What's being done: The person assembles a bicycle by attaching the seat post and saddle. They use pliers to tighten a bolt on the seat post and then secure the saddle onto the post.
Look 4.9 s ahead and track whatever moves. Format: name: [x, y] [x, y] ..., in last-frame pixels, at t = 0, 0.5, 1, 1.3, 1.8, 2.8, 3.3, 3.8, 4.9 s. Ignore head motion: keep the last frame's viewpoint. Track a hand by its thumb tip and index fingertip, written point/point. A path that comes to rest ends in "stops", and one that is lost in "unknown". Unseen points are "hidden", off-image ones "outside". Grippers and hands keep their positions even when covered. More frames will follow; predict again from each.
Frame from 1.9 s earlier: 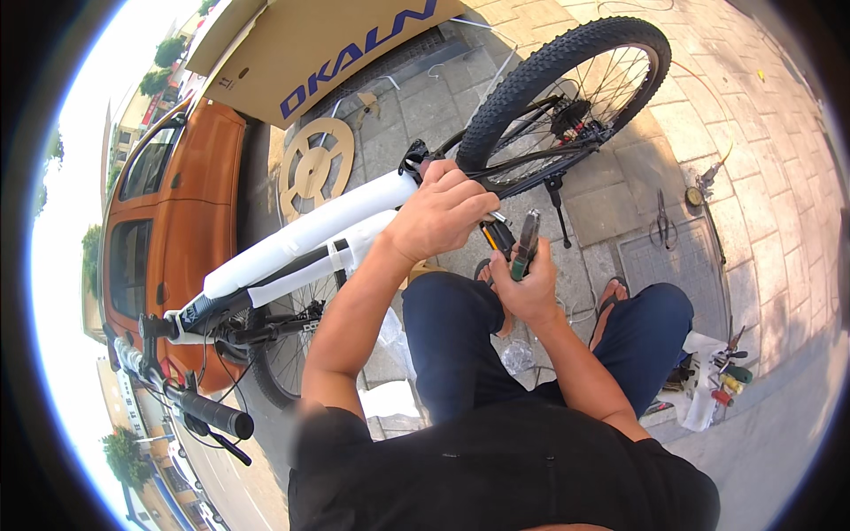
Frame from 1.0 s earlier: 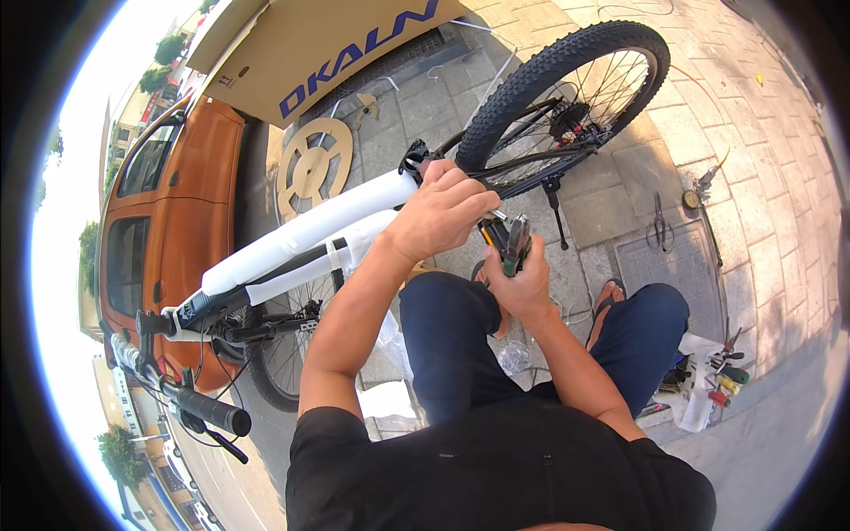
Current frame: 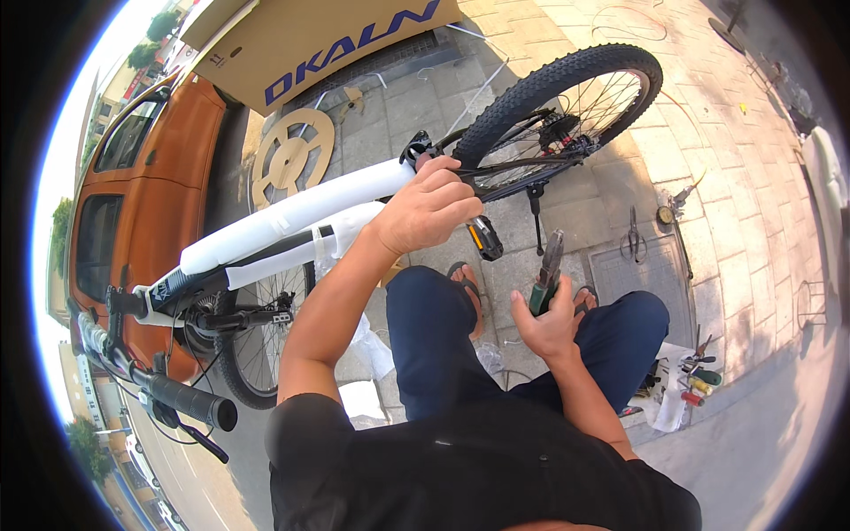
green-handled pliers: [547, 272] [534, 267] [524, 269] [494, 249] [488, 235] [535, 286] [523, 260] [532, 312] [533, 246]
reddish sanding drum on a metal shaft: [438, 179] [433, 179] [441, 183] [442, 185] [447, 185] [446, 198] [455, 188] [444, 191] [457, 184]
left hand: [455, 209]/[478, 207] [455, 222]/[474, 213] [465, 214]/[479, 207] [459, 207]/[472, 206] [471, 194]/[477, 195] [471, 204]/[469, 207] [475, 198]/[478, 200] [466, 197]/[465, 205] [473, 196]/[480, 196]
right hand: [514, 298]/[541, 279] [499, 314]/[520, 288] [501, 303]/[526, 281] [466, 280]/[491, 258] [457, 269]/[487, 247] [485, 279]/[510, 268] [492, 277]/[517, 270] [479, 294]/[508, 284] [496, 271]/[522, 260]

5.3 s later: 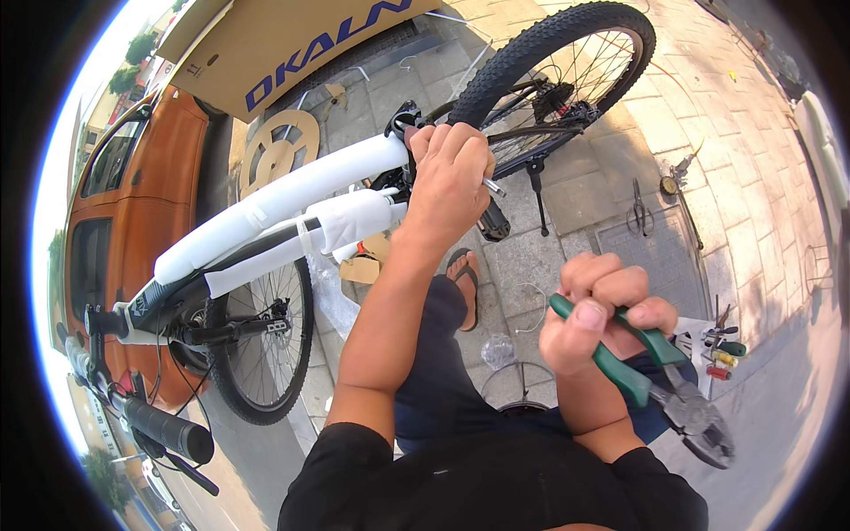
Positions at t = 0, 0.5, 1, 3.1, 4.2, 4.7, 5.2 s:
green-handled pliers: [653, 378] [546, 248] [494, 225] [520, 278] [515, 238] [544, 252] [513, 222]
reddish sanding drum on a metal shaft: [449, 159] [443, 160] [441, 160] [418, 175] [427, 168] [450, 157] [429, 165]
left hand: [474, 173]/[480, 170] [471, 169]/[468, 178] [469, 173]/[470, 175] [446, 183]/[442, 193] [453, 170]/[453, 180] [465, 166]/[473, 163] [453, 169]/[454, 174]
right hand: [533, 271]/[585, 273] [484, 288]/[510, 256] [467, 261]/[495, 241] [479, 285]/[509, 267] [479, 263]/[509, 244] [495, 270]/[526, 248] [479, 262]/[510, 239]

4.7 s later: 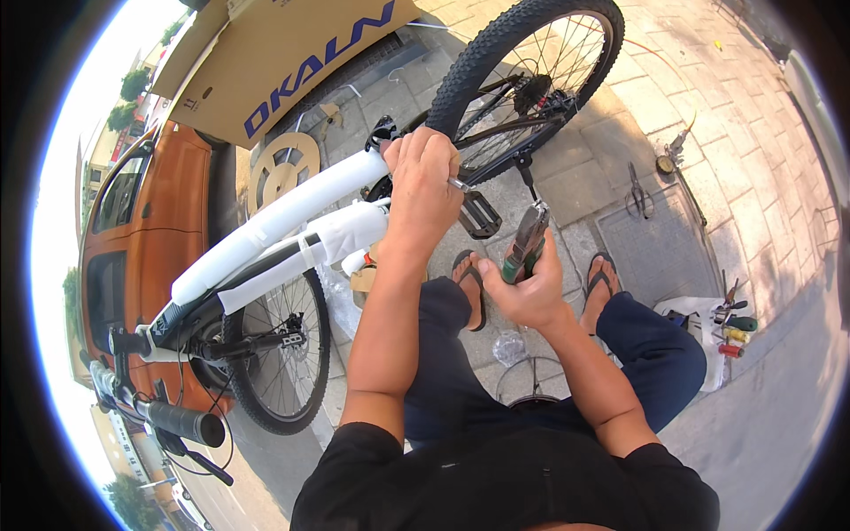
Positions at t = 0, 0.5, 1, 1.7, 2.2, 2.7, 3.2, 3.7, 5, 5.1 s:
green-handled pliers: [527, 244] [496, 219] [513, 232] [490, 198] [593, 259] [609, 187] [549, 207] [543, 230] [631, 228] [632, 229]
reddish sanding drum on a metal shaft: [425, 165] [406, 174] [428, 158] [425, 159] [424, 158] [430, 153] [421, 160] [411, 172] [595, 281] [598, 282]
left hand: [441, 171]/[446, 167] [431, 175]/[429, 180] [445, 160]/[450, 156] [444, 161]/[450, 152] [438, 157]/[445, 155] [454, 158]/[463, 142] [434, 149]/[442, 151] [426, 166]/[427, 169] [408, 156]/[407, 143] [349, 120]/[349, 117]
right hand: [481, 266]/[510, 242] [467, 261]/[495, 235] [478, 260]/[509, 234] [468, 237]/[494, 218] [494, 252]/[537, 235] [521, 207]/[553, 202] [493, 240]/[518, 223] [475, 248]/[499, 220] [613, 223]/[605, 236] [618, 220]/[610, 233]

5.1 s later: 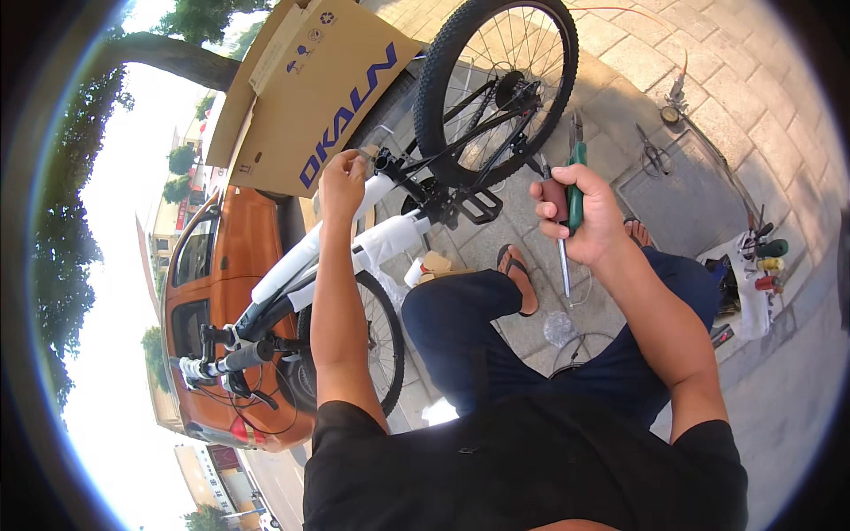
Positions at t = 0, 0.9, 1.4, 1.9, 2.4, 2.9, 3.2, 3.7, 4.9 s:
green-handled pliers: [576, 173] [588, 174] [582, 178] [582, 178] [583, 179] [589, 184] [583, 179] [576, 179] [539, 196]
reddish sanding drum on a metal shaft: [559, 227] [566, 219] [562, 224] [562, 224] [562, 224] [571, 228] [561, 227] [560, 238] [404, 182]
left hand: [357, 158]/[359, 156] [374, 168]/[372, 174] [376, 166]/[374, 175] [375, 166]/[375, 174] [376, 165]/[376, 172] [369, 166]/[375, 169] [490, 225]/[496, 224] [563, 256]/[572, 257] [404, 183]/[411, 183]
right hand: [560, 168]/[557, 182] [568, 168]/[569, 176] [560, 173]/[559, 185] [559, 174]/[564, 187] [561, 173]/[567, 196] [569, 176]/[569, 187] [561, 179]/[558, 190] [552, 193]/[550, 204] [523, 238]/[536, 225]

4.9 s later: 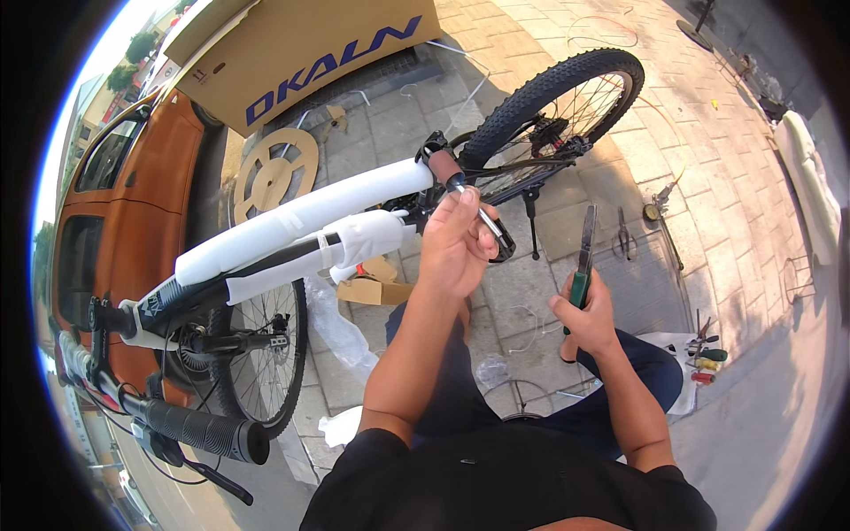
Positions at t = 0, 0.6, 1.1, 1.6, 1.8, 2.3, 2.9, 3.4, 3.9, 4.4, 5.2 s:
green-handled pliers: [582, 265] [577, 311] [537, 340] [544, 261] [576, 319] [510, 320] [573, 236] [592, 202] [540, 172] [569, 162] [589, 162]
reddish sanding drum on a metal shaft: [461, 190] [460, 187] [447, 190] [461, 186] [461, 187] [453, 190] [485, 157] [484, 147] [478, 144] [482, 140] [481, 138]
left hand: [462, 192]/[469, 196] [463, 188]/[466, 196] [442, 198]/[458, 196] [458, 185]/[472, 188] [453, 188]/[468, 192] [446, 192]/[465, 191] [497, 153]/[506, 157] [499, 135]/[506, 141] [496, 134]/[504, 140] [496, 130]/[504, 135] [494, 130]/[499, 130]
right hand: [550, 299]/[567, 291] [525, 296]/[553, 284] [503, 299]/[533, 287] [510, 283]/[543, 255] [510, 288]/[547, 272] [494, 304]/[524, 285] [540, 259]/[564, 247] [554, 224]/[569, 221] [531, 186]/[551, 189] [543, 181]/[557, 184] [558, 172]/[575, 183]

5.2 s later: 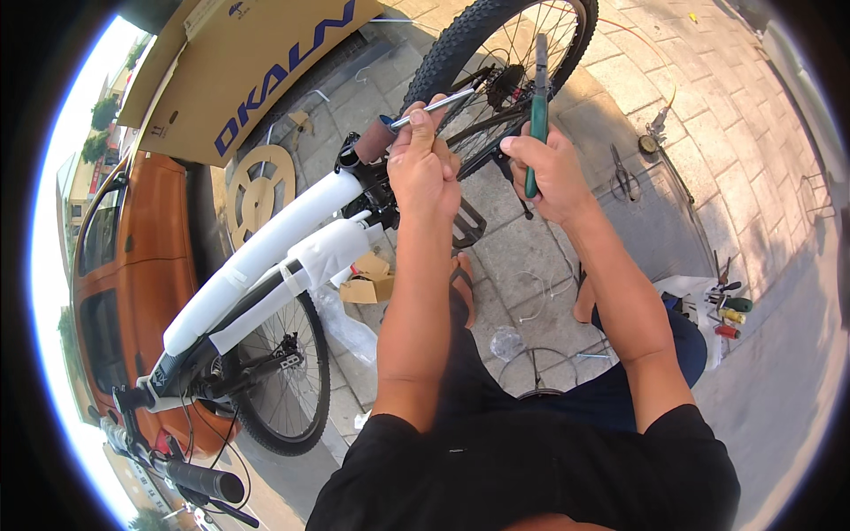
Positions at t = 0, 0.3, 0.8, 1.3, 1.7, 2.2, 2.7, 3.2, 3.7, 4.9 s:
green-handled pliers: [538, 114] [502, 111] [552, 139] [633, 237] [684, 355] hidden hidden hidden hidden hidden
reddish sanding drum on a metal shaft: [404, 122] [402, 121] [425, 128] [514, 170] [545, 196] [697, 365] hidden hidden hidden hidden
left hand: [414, 109]/[425, 106] [409, 109]/[421, 106] [433, 122]/[447, 113] [522, 171]/[530, 174] [545, 194]/[555, 203] [688, 389]/[675, 381] [503, 352]/[510, 321] [378, 333]/[387, 334] [378, 276]/[369, 289] [400, 460]/[370, 444]
right hand: [502, 136]/[527, 144] [478, 146]/[494, 148] [522, 173]/[543, 172] [606, 297]/[607, 272] [668, 368]/[669, 367] [696, 363]/[680, 345] [673, 331]/[668, 334] [730, 308]/[714, 342] [550, 285]/[547, 259] [425, 474]/[414, 467]

